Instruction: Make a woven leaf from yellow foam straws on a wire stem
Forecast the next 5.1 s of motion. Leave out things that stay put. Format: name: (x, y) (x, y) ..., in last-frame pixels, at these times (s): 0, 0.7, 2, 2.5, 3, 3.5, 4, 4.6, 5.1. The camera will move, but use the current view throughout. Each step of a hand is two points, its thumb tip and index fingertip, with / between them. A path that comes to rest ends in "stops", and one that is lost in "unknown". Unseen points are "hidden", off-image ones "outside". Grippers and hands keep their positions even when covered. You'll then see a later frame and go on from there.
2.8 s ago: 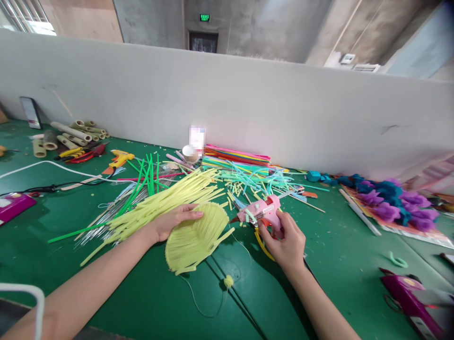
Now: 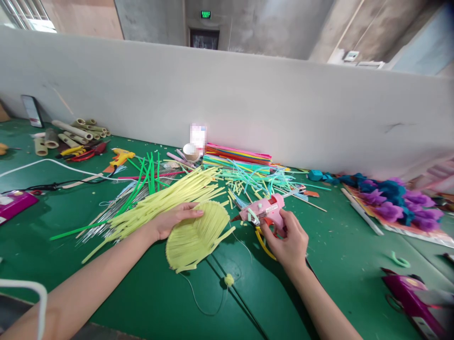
yellow woven leaf on a wire stem: (196, 237) (196, 238) (194, 242) (193, 247) (195, 255) (192, 260) (190, 279) (187, 281) (182, 283)
pink hot glue gun: (267, 210) (267, 209) (320, 220) stops
left hand: (204, 213)/(207, 213) (203, 213)/(208, 211) (206, 217)/(210, 212) (209, 223)/(214, 215) (210, 233)/(218, 220) (213, 235)/(219, 226) (222, 250)/(220, 237) (223, 249)/(217, 244) (218, 230)/(216, 243)
right hand: (263, 220)/(272, 215) (263, 220)/(273, 214) (251, 230)/(244, 224) (230, 242)/(221, 240) (241, 221)/(240, 225) (237, 224)/(236, 226) (230, 236)/(226, 235) (224, 246)/(215, 246) (220, 262)/(209, 256)

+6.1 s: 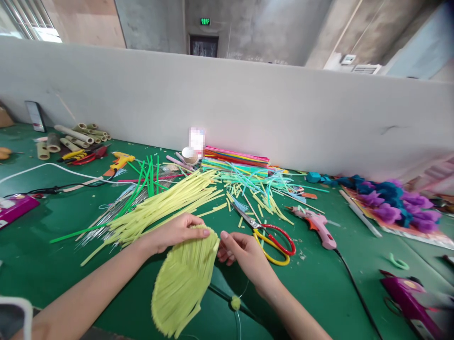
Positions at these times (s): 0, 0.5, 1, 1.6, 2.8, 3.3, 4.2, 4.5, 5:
yellow woven leaf on a wire stem: (184, 279) (184, 280) (184, 281) (185, 278) (184, 282) (189, 273) (192, 265) (192, 265) (193, 255)
left hand: (212, 232)/(205, 241) (213, 235)/(207, 243) (214, 237)/(207, 243) (214, 234)/(207, 239) (219, 235)/(208, 238) (217, 232)/(216, 239) (213, 234)/(217, 235) stops
right hand: (222, 229)/(220, 249) (216, 239)/(215, 249) (215, 240)/(215, 250) (220, 238)/(217, 248) (216, 241)/(213, 249) (221, 235)/(221, 247) (224, 234)/(224, 243) (223, 236)/(223, 244) (227, 232)/(224, 238)

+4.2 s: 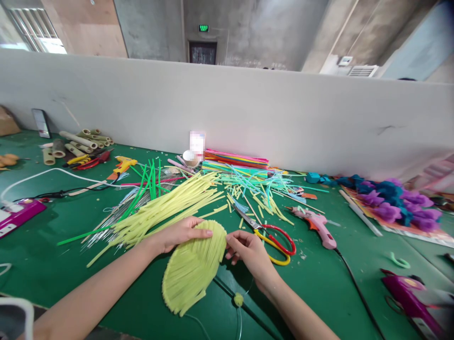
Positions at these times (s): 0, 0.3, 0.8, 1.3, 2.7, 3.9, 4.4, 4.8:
yellow woven leaf on a wire stem: (194, 265) (194, 264) (195, 256) (203, 217) (209, 219) (200, 225) (206, 234) (206, 234)
left hand: (214, 235)/(218, 235) (214, 233)/(218, 234) (212, 240)/(218, 234) (197, 205)/(202, 198) (206, 218)/(205, 198) (198, 215)/(206, 199) (204, 223)/(211, 211) (204, 223)/(212, 210)
right hand: (225, 234)/(225, 243) (224, 236)/(224, 244) (227, 232)/(225, 238) (254, 215)/(250, 217) (249, 223)/(246, 219) (245, 226)/(238, 233) (234, 248)/(228, 248) (230, 249)/(227, 249)

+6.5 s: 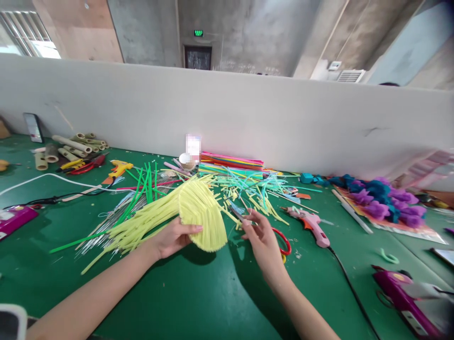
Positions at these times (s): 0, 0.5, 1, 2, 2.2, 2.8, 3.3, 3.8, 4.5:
yellow woven leaf on a wire stem: (202, 216) (198, 211) (197, 211) (192, 202) (191, 202) (196, 206) stops
pink hot glue gun: (309, 222) (309, 222) (309, 222) (291, 205) (274, 210) (263, 213) stops
left hand: (201, 229)/(206, 215) (199, 221)/(200, 201) (199, 222)/(201, 204) (201, 221)/(201, 204) (200, 220)/(201, 205) stops

